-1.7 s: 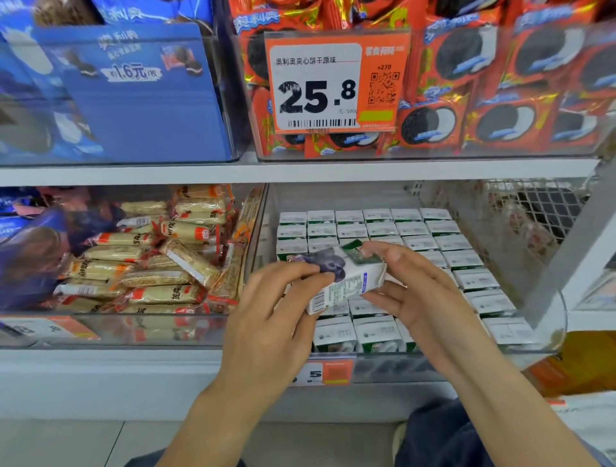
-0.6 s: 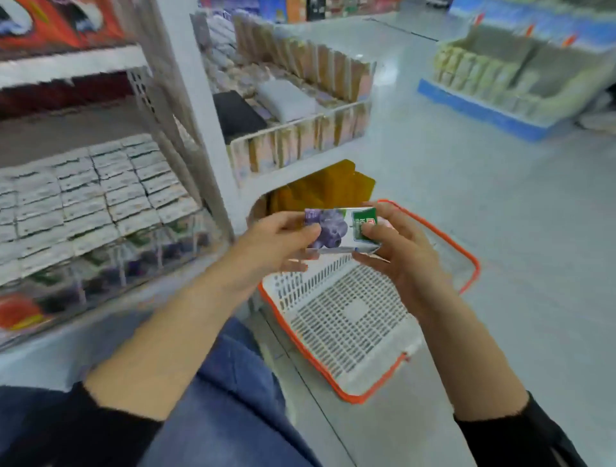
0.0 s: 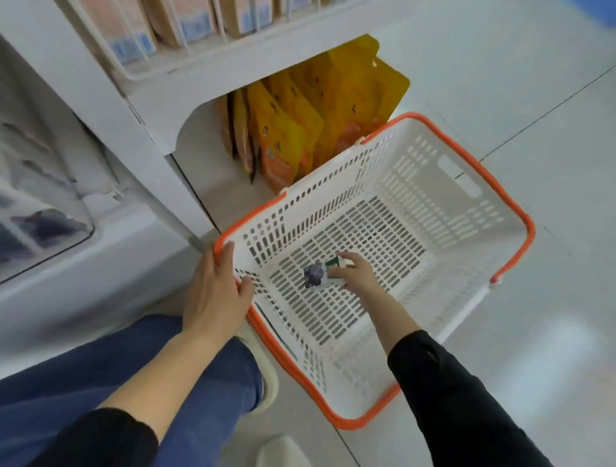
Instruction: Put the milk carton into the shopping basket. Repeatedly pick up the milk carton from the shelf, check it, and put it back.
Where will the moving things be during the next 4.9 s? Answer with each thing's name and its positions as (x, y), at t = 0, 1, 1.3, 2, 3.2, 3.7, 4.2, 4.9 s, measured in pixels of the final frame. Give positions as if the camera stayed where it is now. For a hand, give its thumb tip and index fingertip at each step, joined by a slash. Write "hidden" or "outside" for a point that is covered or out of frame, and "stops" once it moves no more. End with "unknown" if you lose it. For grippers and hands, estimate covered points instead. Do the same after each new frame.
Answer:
small grape-print drink carton: (325, 273) (299, 325) (299, 325) hidden hidden hidden hidden hidden
left hand: (247, 274)/(229, 238) (150, 287)/(157, 245) unknown
right hand: (327, 268)/(334, 254) (194, 245)/(180, 243) unknown

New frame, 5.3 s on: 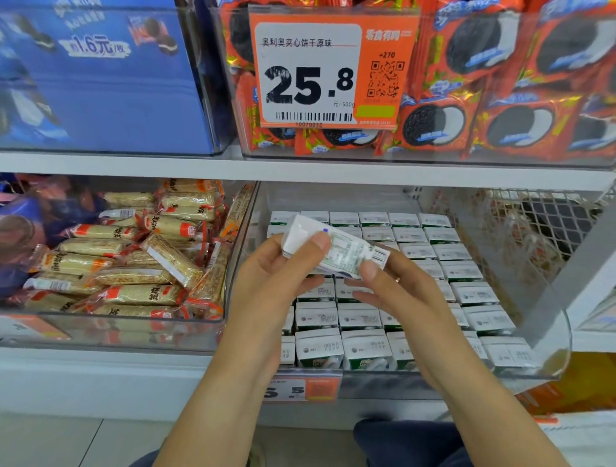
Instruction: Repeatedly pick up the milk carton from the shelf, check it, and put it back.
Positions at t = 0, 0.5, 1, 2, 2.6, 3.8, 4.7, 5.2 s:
small grape-print drink carton: (335, 251) (365, 257) (374, 263) (387, 264) (359, 255) (277, 251) stops
small grape-print drink carton: (276, 231) (276, 231) (276, 231) (276, 231) (276, 231) (276, 231) (281, 231) (318, 230)
left hand: (331, 241)/(325, 234) (367, 298)/(343, 249) (376, 304)/(363, 248) (366, 290)/(377, 266) (340, 262)/(319, 217) (259, 252)/(242, 231) (259, 251)/(243, 236) (263, 253)/(242, 229)
right hand: (361, 271)/(349, 242) (378, 269)/(384, 225) (375, 286)/(393, 233) (440, 231)/(404, 227) (402, 257)/(392, 236) (280, 257)/(283, 228) (269, 238)/(276, 219) (337, 203)/(341, 195)

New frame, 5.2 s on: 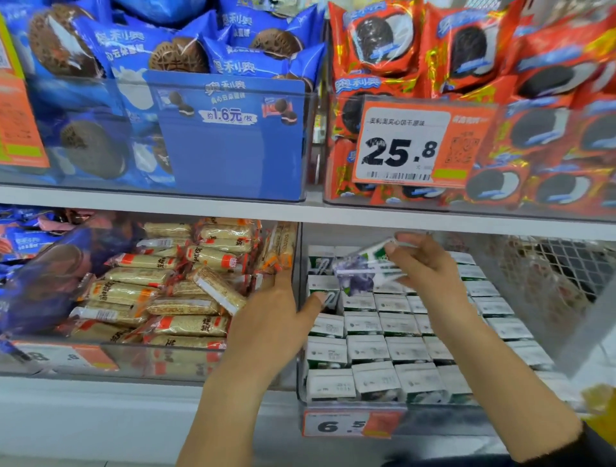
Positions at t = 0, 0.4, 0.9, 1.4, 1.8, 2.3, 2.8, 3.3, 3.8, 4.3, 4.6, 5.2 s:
small grape-print drink carton: (368, 267) (416, 301) (433, 300) (431, 305) (426, 307) (421, 299) (418, 309) (414, 293) (436, 314) (424, 320) (434, 317) (443, 304)
left hand: (320, 287)/(294, 263) (429, 312)/(407, 273) (435, 316)/(436, 281) (425, 327)/(419, 284) (422, 325)/(415, 286) (412, 304)/(416, 279) (418, 300)/(391, 277) (415, 293)/(378, 257) (420, 362)/(400, 302) (411, 366)/(409, 311) (419, 362)/(406, 304) (428, 344)/(407, 288)
right hand: (387, 243)/(390, 236) (447, 288)/(426, 271) (444, 292)/(421, 276) (432, 302)/(431, 270) (419, 312)/(431, 258) (428, 304)/(410, 281) (394, 324)/(406, 290) (426, 306)/(406, 284) (449, 344)/(439, 289) (407, 353)/(417, 293) (426, 339)/(426, 284) (438, 289)/(435, 275)

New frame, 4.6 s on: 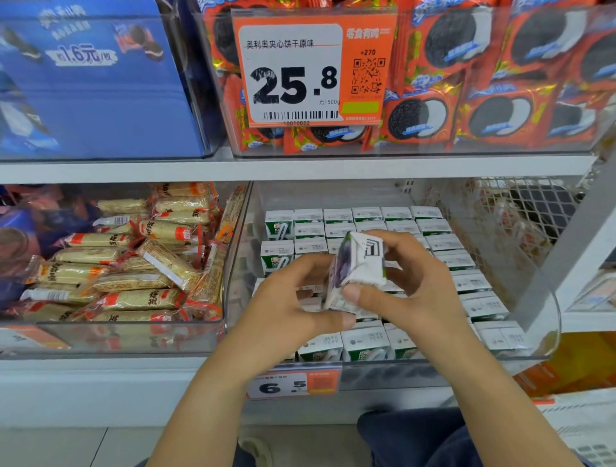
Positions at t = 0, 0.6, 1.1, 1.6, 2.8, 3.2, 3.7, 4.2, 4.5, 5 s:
small grape-print drink carton: (356, 272) (367, 258) (358, 246) (363, 252) (324, 265) (310, 248) (276, 211) (270, 216) (276, 233) (276, 233)
left hand: (355, 321)/(346, 263) (364, 302)/(346, 245) (349, 279)/(346, 248) (336, 253)/(341, 246) (332, 273)/(314, 219) (246, 249)/(231, 210) (255, 258)/(234, 236) (255, 255)/(234, 230) stops
right hand: (342, 296)/(352, 239) (366, 244)/(376, 230) (392, 241)/(373, 226) (372, 249)/(376, 230) (324, 290)/(342, 219) (304, 262)/(321, 231) (268, 214)/(284, 191) (263, 220)/(274, 197) (286, 218)/(281, 222) (272, 221)/(280, 206)

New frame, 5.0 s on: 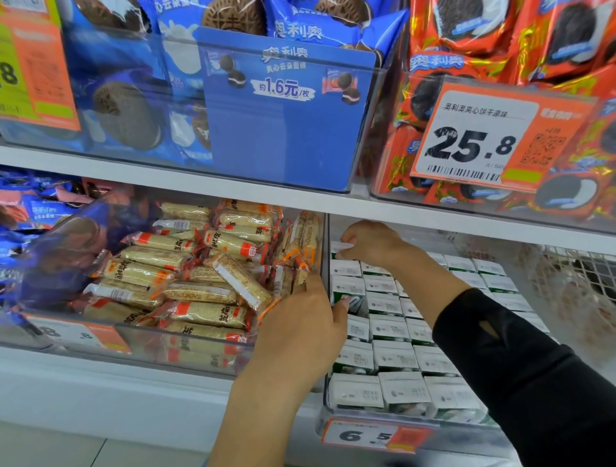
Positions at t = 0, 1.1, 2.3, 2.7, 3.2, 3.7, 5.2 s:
small grape-print drink carton: (342, 248) (434, 302) (487, 314) (524, 317) (510, 309) (508, 326) (507, 301)
left hand: (343, 287)/(319, 259) (374, 267)/(365, 232) (450, 335)/(450, 287) (468, 319)/(468, 297) (441, 292)/(445, 283) (459, 313)/(451, 301) (434, 292)/(437, 274)
right hand: (336, 252)/(341, 237) (463, 285)/(451, 284) (491, 314)/(479, 288) (497, 317)/(508, 288) (488, 318)/(492, 281) (498, 307)/(476, 288) (459, 329)/(455, 284)

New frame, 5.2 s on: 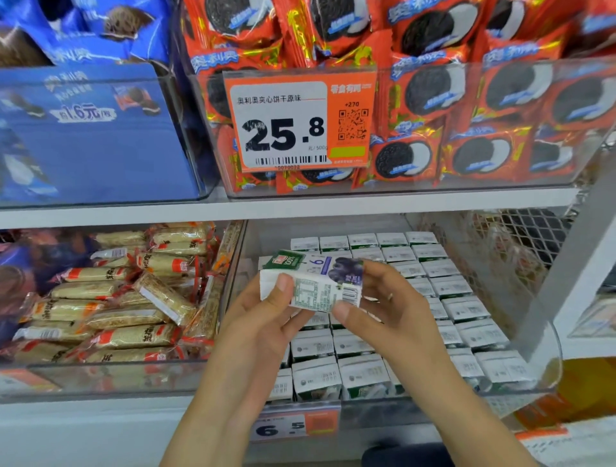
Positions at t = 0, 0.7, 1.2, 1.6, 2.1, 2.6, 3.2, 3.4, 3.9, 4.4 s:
small grape-print drink carton: (312, 281) (337, 277) (301, 276) (290, 293) (275, 237) (274, 243) (273, 248) stops
small grape-print drink carton: (304, 244) (304, 244) (304, 244) (304, 244) hidden hidden (308, 244) (308, 244) (308, 241) (322, 253)
left hand: (290, 281)/(309, 260) (321, 289)/(316, 265) (314, 297)/(296, 261) (306, 303)/(299, 256) (249, 287)/(223, 255) (248, 288)/(224, 251) (247, 289)/(223, 249) (248, 291)/(225, 250) (244, 292)/(223, 254) (258, 287)/(226, 244)
right hand: (329, 311)/(337, 266) (358, 275)/(362, 255) (341, 302)/(345, 258) (297, 310)/(300, 263) (282, 246)/(293, 218) (280, 247)/(281, 231) (305, 243)/(307, 231) (301, 245)/(308, 233) (301, 240)/(310, 234) (340, 233)/(334, 238)

